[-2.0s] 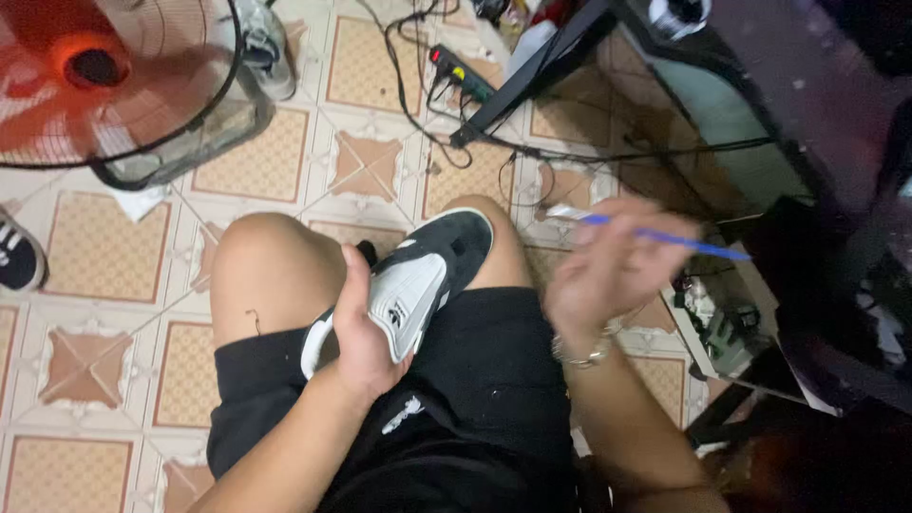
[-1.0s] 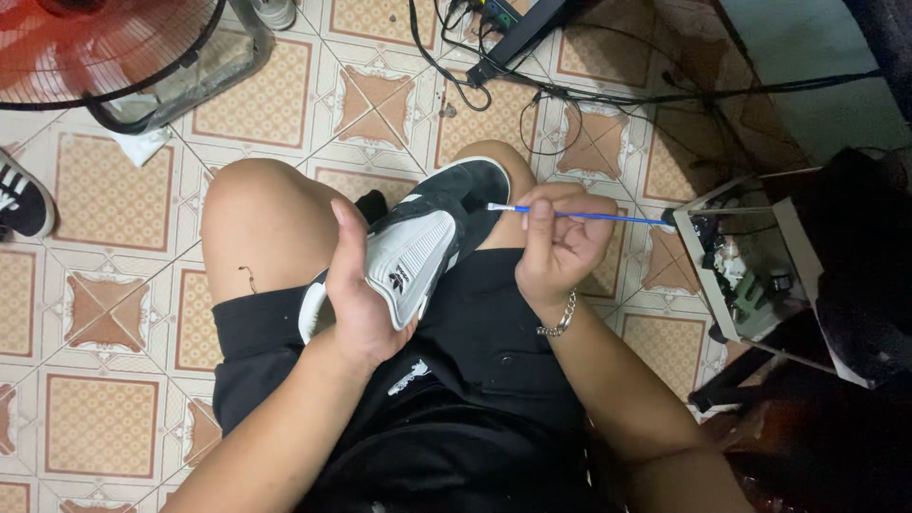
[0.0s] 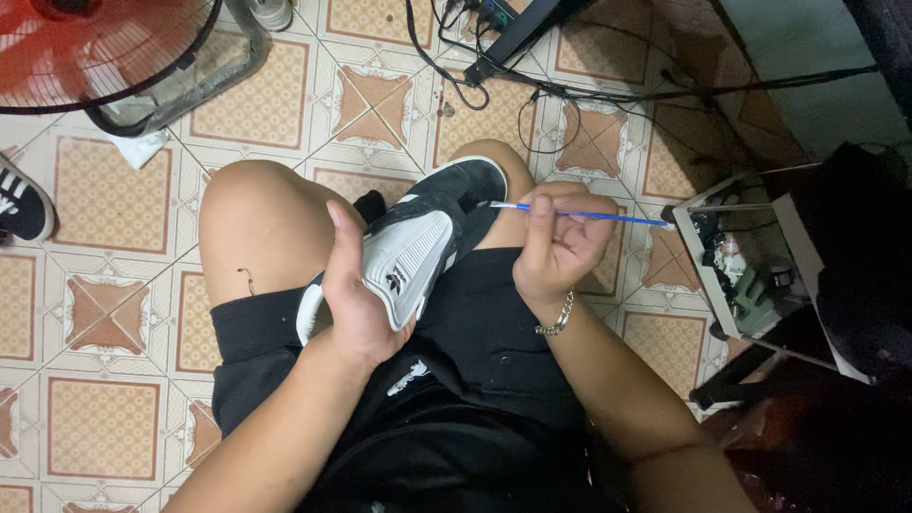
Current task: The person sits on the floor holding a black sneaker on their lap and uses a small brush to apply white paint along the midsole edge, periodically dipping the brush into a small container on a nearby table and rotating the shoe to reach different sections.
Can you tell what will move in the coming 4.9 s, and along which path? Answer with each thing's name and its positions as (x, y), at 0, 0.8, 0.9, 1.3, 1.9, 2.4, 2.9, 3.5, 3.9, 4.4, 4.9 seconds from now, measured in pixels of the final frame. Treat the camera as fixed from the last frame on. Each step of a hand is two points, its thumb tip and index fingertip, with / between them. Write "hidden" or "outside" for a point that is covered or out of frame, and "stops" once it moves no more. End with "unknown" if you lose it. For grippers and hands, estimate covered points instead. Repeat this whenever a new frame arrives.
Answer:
black sneaker with white stripes: (413, 248) (414, 246) (414, 247) (417, 243) (397, 261) (395, 264) (419, 248) stops
small blue paintbrush: (574, 214) (567, 221) (576, 226) (574, 220) outside outside (871, 104) (574, 223) (573, 221) stops
left hand: (326, 207)/(441, 214) (328, 208)/(440, 219) (328, 210)/(439, 219) (333, 206)/(441, 210) (321, 227)/(410, 222) (328, 231)/(410, 231) (346, 217)/(446, 220) stops
right hand: (539, 199)/(560, 200) (533, 206)/(558, 208) (539, 206)/(562, 209) (539, 207)/(565, 209) outside outside (832, 54)/(860, 67) (541, 206)/(567, 208) (540, 204)/(565, 209) stops

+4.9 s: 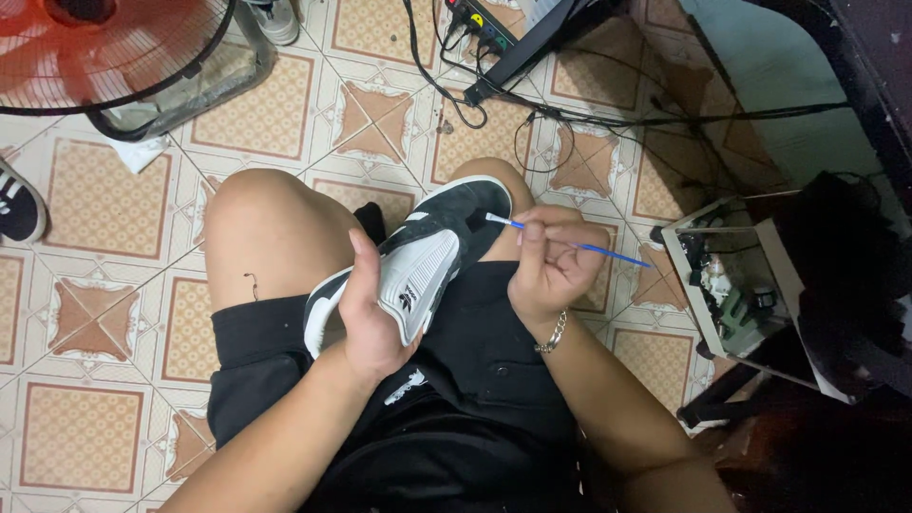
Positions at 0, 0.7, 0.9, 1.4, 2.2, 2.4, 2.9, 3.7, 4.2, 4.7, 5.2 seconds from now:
black sneaker with white stripes: (420, 261) (420, 262) (419, 261) (419, 260) (413, 252) (389, 216) (331, 167) (274, 267) (279, 349) (225, 344) (216, 321)
small blue paintbrush: (564, 239) (570, 245) (565, 244) (567, 245) (600, 241) (598, 241) (443, 256) (426, 349) (429, 410) (403, 405) (406, 386)
left hand: (352, 237)/(444, 240) (350, 237)/(443, 239) (349, 236)/(442, 236) (348, 233)/(443, 235) (338, 229)/(434, 231) (255, 228)/(381, 182) (312, 276)/(350, 201) (238, 415)/(278, 303) outside/(272, 393) outside/(206, 385) (144, 488)/(191, 357)
right hand: (534, 222)/(559, 227) (535, 227)/(559, 230) (533, 227)/(556, 234) (534, 229)/(559, 234) (594, 236)/(603, 234) (601, 246)/(585, 208) (407, 282)/(425, 187) (375, 360)/(377, 252) (370, 425)/(380, 289) (346, 405)/(332, 320) (349, 379)/(335, 299)

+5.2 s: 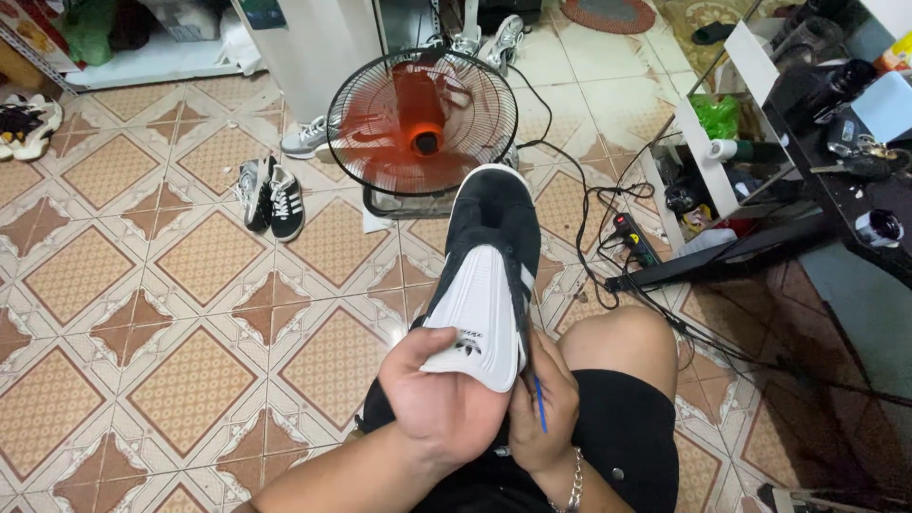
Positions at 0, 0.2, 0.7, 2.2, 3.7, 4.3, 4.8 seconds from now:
black sneaker with white stripes: (484, 281) (512, 276) (553, 316) (530, 318) (445, 359) (440, 359) (451, 350)
small blue paintbrush: (539, 395) (566, 392) (641, 352) (657, 362) hidden hidden (549, 374)
left hand: (434, 327)/(487, 282) (501, 310)/(534, 291) (414, 243)/(468, 252) (407, 263)/(460, 315) (396, 303)/(420, 265) (414, 336)/(409, 249) (437, 324)/(388, 249)
right hand: (509, 366)/(520, 318) (549, 348)/(551, 311) (632, 346)/(604, 310) (619, 338)/(623, 287) unknown

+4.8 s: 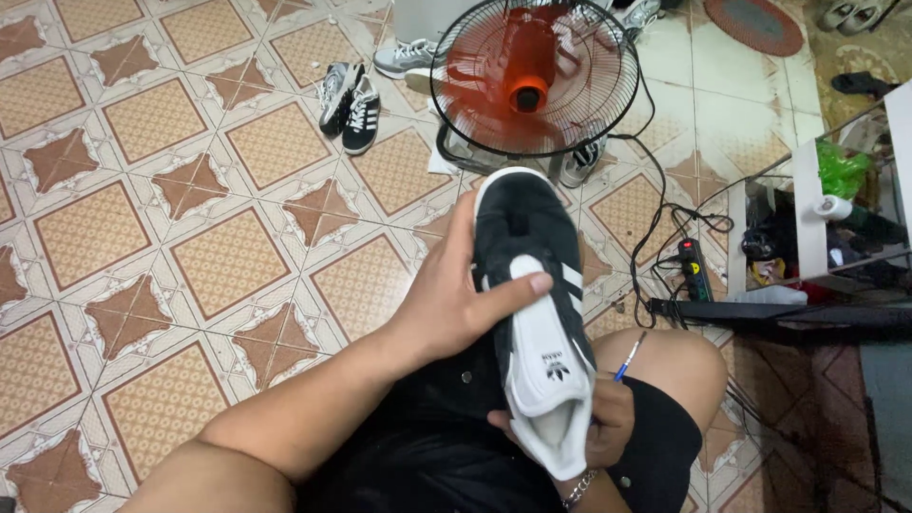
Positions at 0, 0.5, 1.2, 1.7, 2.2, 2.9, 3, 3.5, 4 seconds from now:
black sneaker with white stripes: (534, 316) (489, 369) (517, 376) (518, 381) (520, 393) (551, 322) (561, 329) (612, 327) (604, 330)
small blue paintbrush: (618, 376) (708, 384) (687, 346) (701, 379) (717, 401) outside outside outside outside
left hand: (543, 286)/(510, 190) (514, 313)/(524, 270) (551, 344)/(569, 281) (550, 346)/(568, 284) (552, 349)/(568, 294) (533, 256)/(595, 332) (555, 261)/(603, 321) (625, 261)/(653, 327) (613, 270)/(640, 333)
right hand: (505, 446)/(564, 409) (712, 375)/(711, 326) (646, 316)/(680, 321) (641, 331)/(679, 340) (654, 350)/(696, 361) outside outside outside outside

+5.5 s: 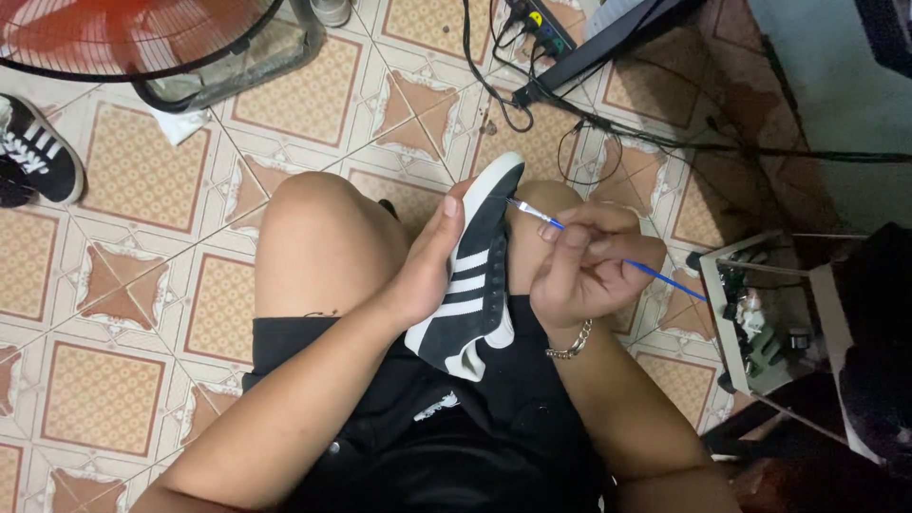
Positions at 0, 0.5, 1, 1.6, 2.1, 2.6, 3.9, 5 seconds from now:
left hand: (450, 196)/(491, 181) (452, 201)/(492, 183) (454, 203)/(494, 184) (456, 205)/(496, 185) (458, 204)/(496, 182) (460, 207)/(484, 174) stops

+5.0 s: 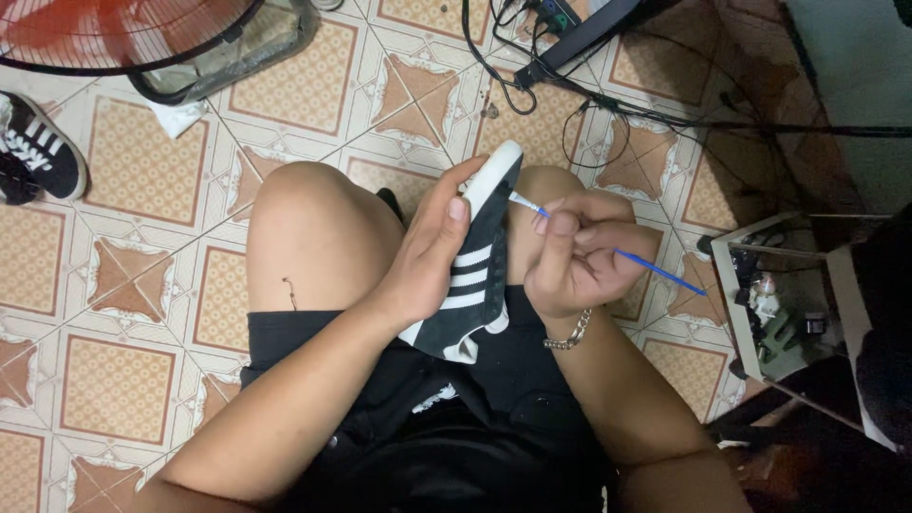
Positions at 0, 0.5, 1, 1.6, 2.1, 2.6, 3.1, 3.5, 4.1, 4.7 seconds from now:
black sneaker with white stripes: (470, 256) (471, 256) (471, 257) (474, 250) (450, 269) (444, 275) (465, 257) (469, 255) stops
small blue paintbrush: (604, 245) (610, 240) (605, 243) (620, 233) outside outside outside (626, 232) (619, 222) (622, 218)
left hand: (459, 199)/(481, 160) (458, 200)/(482, 160) (459, 200)/(482, 160) (461, 193)/(486, 155) (481, 232)/(472, 170) (477, 237)/(469, 178) (502, 228)/(489, 162) (512, 232)/(500, 161) stops
right hand: (563, 212)/(592, 228) (563, 208)/(595, 224) (561, 208)/(591, 228) (579, 203)/(606, 221) outside outside outside (595, 206)/(620, 223) (580, 195)/(609, 208) (581, 190)/(606, 203)

